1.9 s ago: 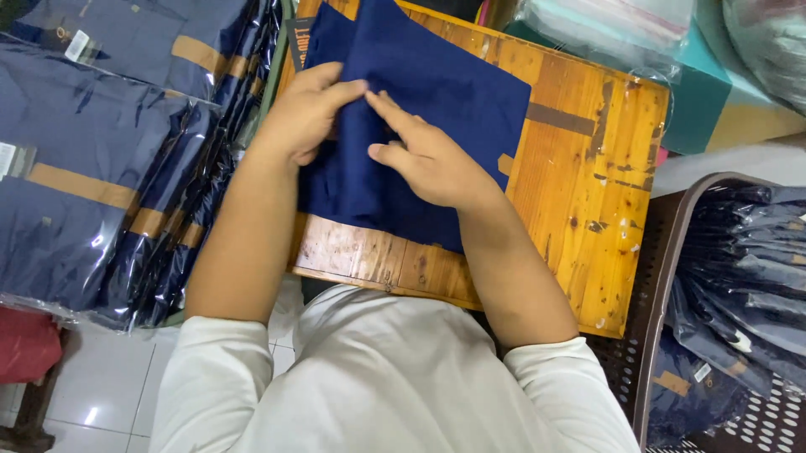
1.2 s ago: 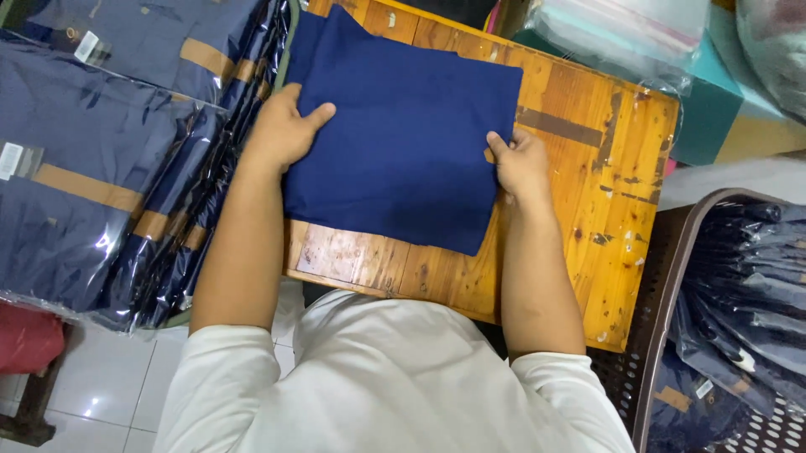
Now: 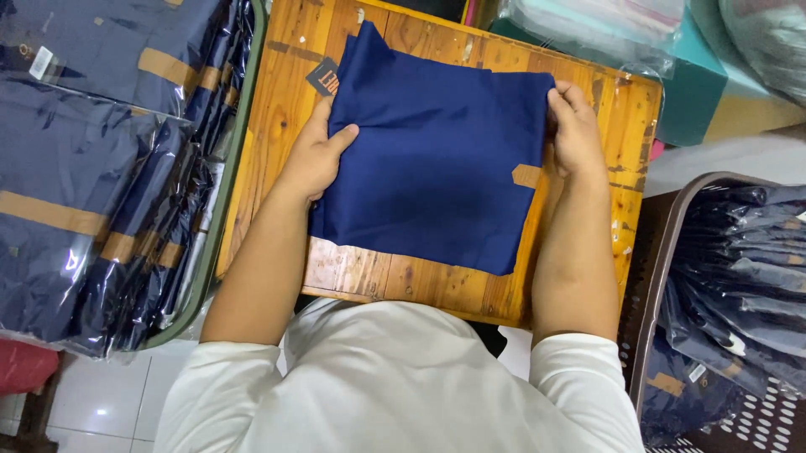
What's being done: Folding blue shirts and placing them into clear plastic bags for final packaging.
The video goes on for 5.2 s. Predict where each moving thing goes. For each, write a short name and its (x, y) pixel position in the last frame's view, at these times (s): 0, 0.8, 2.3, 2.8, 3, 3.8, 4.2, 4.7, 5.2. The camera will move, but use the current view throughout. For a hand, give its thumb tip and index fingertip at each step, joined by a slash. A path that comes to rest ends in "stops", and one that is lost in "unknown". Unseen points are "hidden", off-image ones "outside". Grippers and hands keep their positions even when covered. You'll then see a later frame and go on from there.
left hand: (355, 122)/(349, 90) (349, 116)/(344, 91) (409, 128)/(402, 82) (406, 108)/(373, 61) (396, 104)/(370, 60) (422, 175)/(406, 125) (421, 177)/(400, 120) (428, 176)/(419, 132) (429, 174)/(433, 134)
right hand: (551, 91)/(542, 88) (533, 92)/(533, 96) (468, 172)/(487, 135) (442, 167)/(476, 120) (439, 168)/(477, 119) (432, 194)/(458, 144) (426, 203)/(456, 144) (441, 179)/(461, 138) (438, 176)/(443, 138)

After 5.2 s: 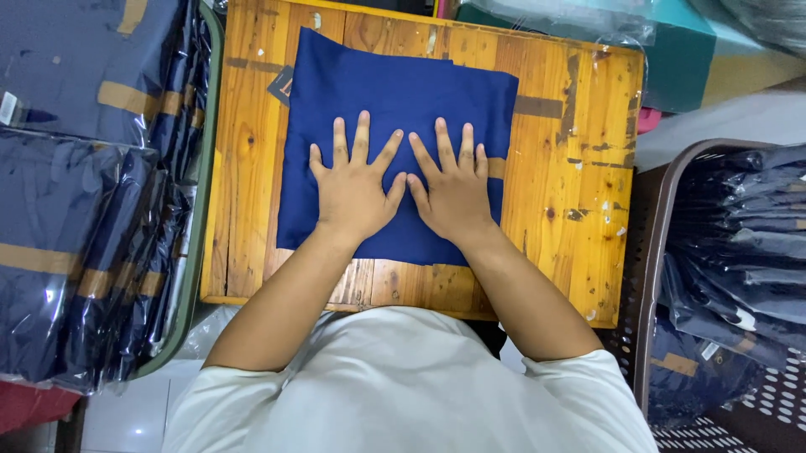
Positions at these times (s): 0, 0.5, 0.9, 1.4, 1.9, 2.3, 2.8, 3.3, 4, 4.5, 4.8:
left hand: (401, 174)/(400, 133) (400, 174)/(399, 132) (401, 174)/(399, 131) (401, 174)/(385, 124) stops
right hand: (411, 175)/(412, 135) (410, 176)/(411, 135) (410, 177)/(411, 137) (410, 178)/(411, 136) (470, 109)/(469, 78) (536, 23)/(547, 14) (527, 9)/(531, 6) (522, 6)/outside outside outside outside

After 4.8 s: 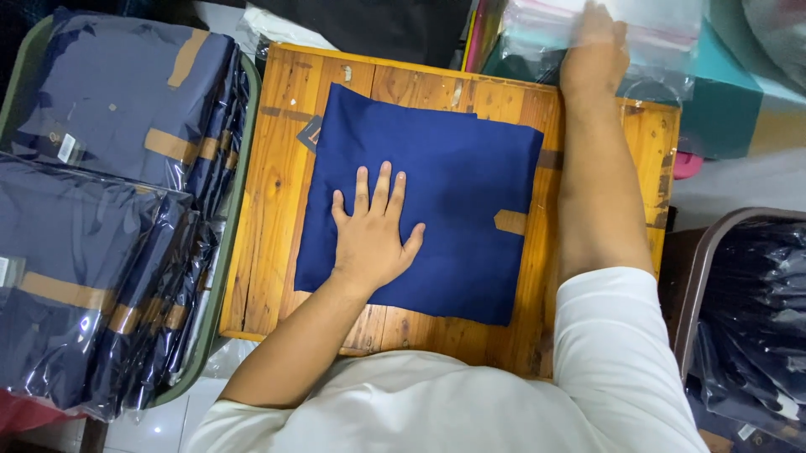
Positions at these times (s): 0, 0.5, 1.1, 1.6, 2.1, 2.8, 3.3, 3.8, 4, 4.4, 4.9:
clear plastic bag: hidden (600, 31) (597, 36) (597, 47) (608, 56) (604, 164) (561, 205) (483, 177) (448, 177) (393, 178) (420, 195)
left hand: (423, 222)/(402, 172) (423, 223)/(402, 174) (423, 225)/(402, 175) (504, 219)/(495, 169) (575, 139)/(576, 90) (559, 135)/(555, 91) (541, 155)/(547, 132) (387, 220)/(407, 194) (359, 224)/(371, 203) (298, 201)/(314, 181) (324, 217)/(341, 198)
right hand: (594, 42)/(588, 14) (587, 43)/(586, 57) (588, 60)/(588, 59) (583, 60)/(580, 49) (575, 93)/(569, 101) (502, 275)/(504, 269) (452, 352)/(450, 335) (408, 282)/(413, 280) (399, 276)/(403, 275) (443, 247)/(453, 223) (433, 266)/(432, 232)

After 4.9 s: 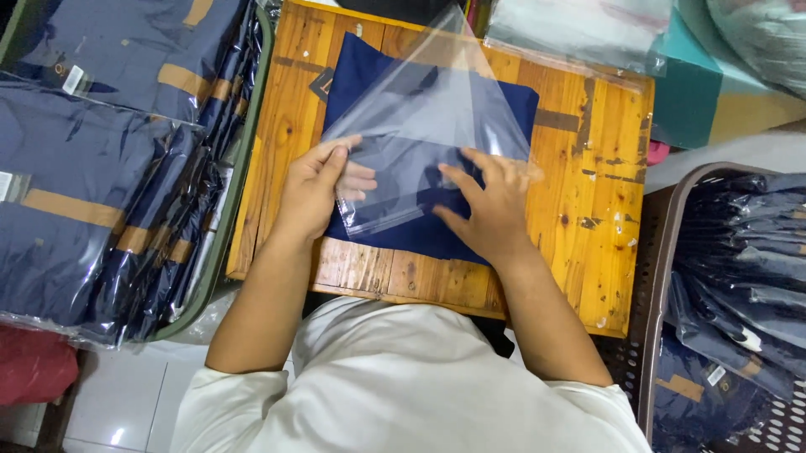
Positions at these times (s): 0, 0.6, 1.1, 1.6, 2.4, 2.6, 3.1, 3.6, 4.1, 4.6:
navy blue shirt with tan stripe: (426, 155) (426, 155) (426, 155) (426, 155) (438, 160) (439, 157) (446, 180) (459, 216) (467, 198) (483, 208)
clear plastic bag: (431, 132) (416, 112) (437, 111) (300, 70) (317, 94) (312, 93) (325, 82) (344, 106) (387, 96) (387, 96)
left hand: (339, 149)/(355, 134) (335, 150)/(301, 100) (366, 168)/(326, 108) (257, 159)/(228, 121) (368, 164)/(315, 124) (345, 155)/(290, 120) (312, 125)/(293, 100) (328, 177)/(320, 157) (342, 283)/(376, 193) (389, 213)/(394, 205)
right hand: (438, 207)/(441, 167) (451, 175)/(444, 173) (466, 204)/(461, 197) (448, 171)/(477, 127) (371, 238)/(371, 176) (397, 235)/(372, 179) (484, 266)/(420, 245) (504, 275)/(460, 270) (536, 239)/(522, 217) (578, 225)/(588, 192)

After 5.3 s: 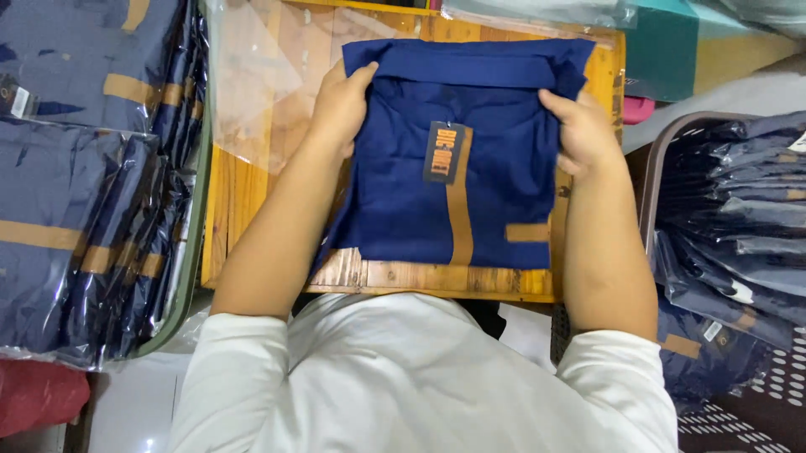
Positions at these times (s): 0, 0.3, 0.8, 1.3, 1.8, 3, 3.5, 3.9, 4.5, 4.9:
left hand: (373, 64)/(381, 56) (388, 95)/(366, 56) (365, 212)/(342, 168) (332, 207)/(337, 198) (424, 206)/(419, 173) (358, 183)/(356, 174) (356, 170)/(367, 167) (365, 165)/(383, 172) (377, 254)/(366, 200) (373, 224)/(361, 196)
right hand: (539, 92)/(531, 75) (529, 80)/(534, 73) (534, 79)/(548, 89) (411, 248)/(409, 212) (397, 282)/(417, 224) (417, 208)/(430, 174) (380, 200)/(389, 206) (372, 197)/(378, 202) (394, 246)/(387, 207) (389, 257)/(379, 212)

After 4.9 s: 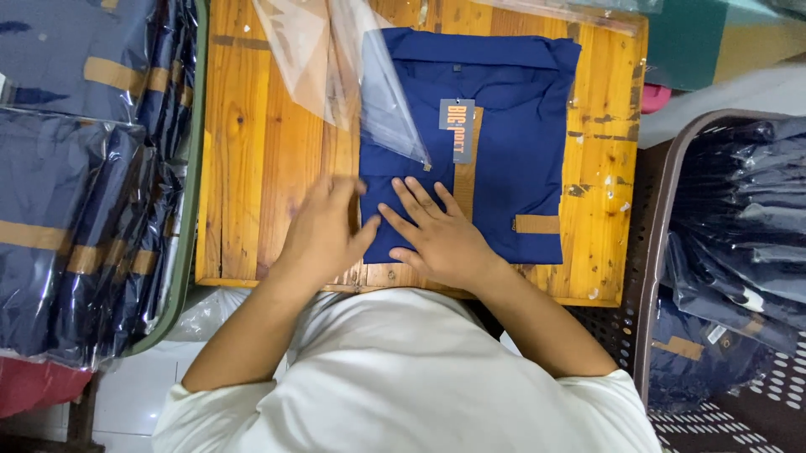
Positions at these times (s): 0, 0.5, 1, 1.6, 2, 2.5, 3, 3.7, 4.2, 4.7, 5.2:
clear plastic bag: (343, 70) (341, 70) (410, 106) (451, 103) (496, 114) (499, 97) (481, 55) (477, 10) (442, 3) outside outside
left hand: (374, 222)/(362, 192) (391, 127)/(406, 107) (344, 155)/(371, 125) (432, 213)/(403, 146) (405, 161)/(422, 117) (409, 61)/(429, 63) outside (389, 55)/(396, 45) (371, 73)/(347, 42) (407, 36)/(365, 17) (430, 50)/(417, 18)
right hand: (391, 256)/(381, 208) (420, 202)/(456, 159) (416, 163)/(441, 128) (502, 140)/(491, 146) (513, 166)/(510, 157) (540, 179)/(522, 172) (503, 128)/(495, 112) (552, 50)/(582, 17) (527, 73)/(557, 80) (531, 58)/(551, 58) (416, 103)/(501, 43)

